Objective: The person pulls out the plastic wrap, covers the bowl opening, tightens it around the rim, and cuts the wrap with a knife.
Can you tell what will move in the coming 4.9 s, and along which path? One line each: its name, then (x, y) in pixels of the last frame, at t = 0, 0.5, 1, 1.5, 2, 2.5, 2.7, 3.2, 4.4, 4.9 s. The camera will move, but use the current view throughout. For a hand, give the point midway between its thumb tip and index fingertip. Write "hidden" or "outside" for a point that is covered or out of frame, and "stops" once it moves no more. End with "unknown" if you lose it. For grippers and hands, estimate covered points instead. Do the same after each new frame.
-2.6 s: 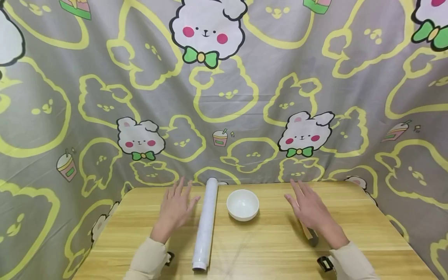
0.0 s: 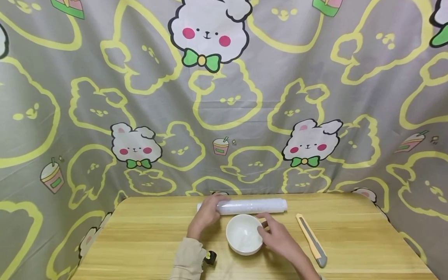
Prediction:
left hand: (222, 209) (232, 204) (233, 212) (235, 212) (237, 213) (236, 211) (235, 207) (234, 208) (214, 203) (214, 199)
right hand: (258, 223) (254, 206) (254, 209) (254, 209) (254, 209) (255, 204) (254, 205) (262, 206) (268, 201) (268, 198)

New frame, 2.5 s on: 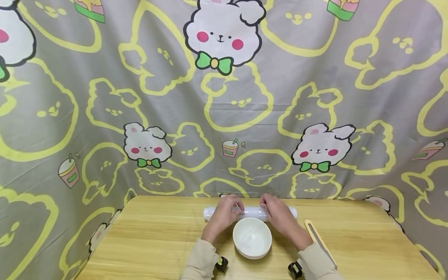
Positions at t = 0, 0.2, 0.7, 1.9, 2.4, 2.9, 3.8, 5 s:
left hand: (244, 214) (243, 209) (242, 210) (222, 205) (221, 200) (219, 195) (217, 181) (217, 160)
right hand: (263, 208) (262, 208) (270, 210) (276, 205) (276, 202) (276, 197) (279, 181) (286, 158)

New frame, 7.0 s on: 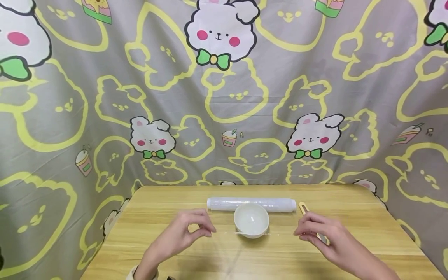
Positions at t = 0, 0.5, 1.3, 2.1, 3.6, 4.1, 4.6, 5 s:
left hand: (214, 236) (216, 261) (221, 268) unknown
right hand: (299, 240) (299, 268) (292, 277) (292, 270) (277, 226) (268, 221) (267, 222) (265, 217)

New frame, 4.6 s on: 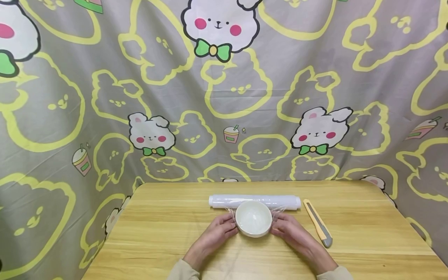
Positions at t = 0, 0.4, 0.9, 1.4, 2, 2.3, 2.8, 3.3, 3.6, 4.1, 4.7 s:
roll of plastic wrap: (255, 200) (255, 200) (255, 200) (255, 200) (254, 201) (253, 200) (255, 202) (262, 219) stops
white bowl: (253, 219) (253, 219) (253, 220) (254, 220) (254, 220) (253, 219) (244, 216) (239, 217) (239, 215) (239, 210) (238, 209)
left hand: (238, 220) (239, 219) (240, 220) (230, 219) (236, 231) (241, 235) (237, 225) (234, 222) (234, 220) (235, 213) (236, 213)
right hand: (270, 221) (268, 216) (268, 217) (278, 217) (278, 195) (274, 198) (272, 204) (270, 221) (266, 225) (266, 215) (264, 214)

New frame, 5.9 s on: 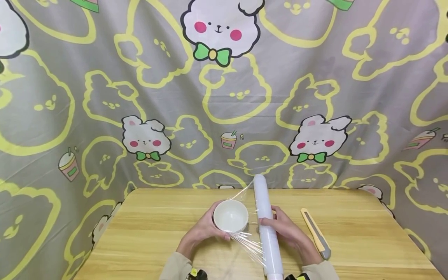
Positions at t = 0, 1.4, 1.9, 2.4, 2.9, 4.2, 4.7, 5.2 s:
roll of plastic wrap: (267, 224) (271, 223) (277, 226) (278, 229) stops
yellow and gray utility knife: (316, 233) (316, 233) (316, 233) (316, 233) (316, 233) hidden (316, 220) (305, 212)
right hand: (264, 217) (271, 212) (276, 212) (277, 215) (276, 218) unknown

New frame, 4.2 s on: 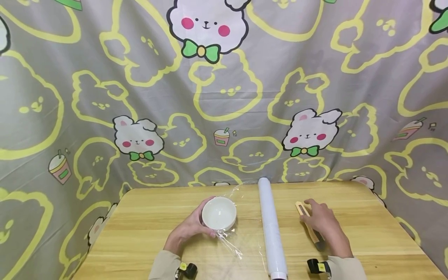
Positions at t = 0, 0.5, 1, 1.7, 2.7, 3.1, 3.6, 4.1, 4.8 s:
yellow and gray utility knife: hidden (309, 213) (298, 206) (300, 204) (281, 200) (264, 201) (269, 203) (267, 203) (270, 195)
left hand: (215, 217) (215, 217) (215, 217) (215, 217) (214, 218) (214, 218) (214, 218) (215, 195) (258, 180)

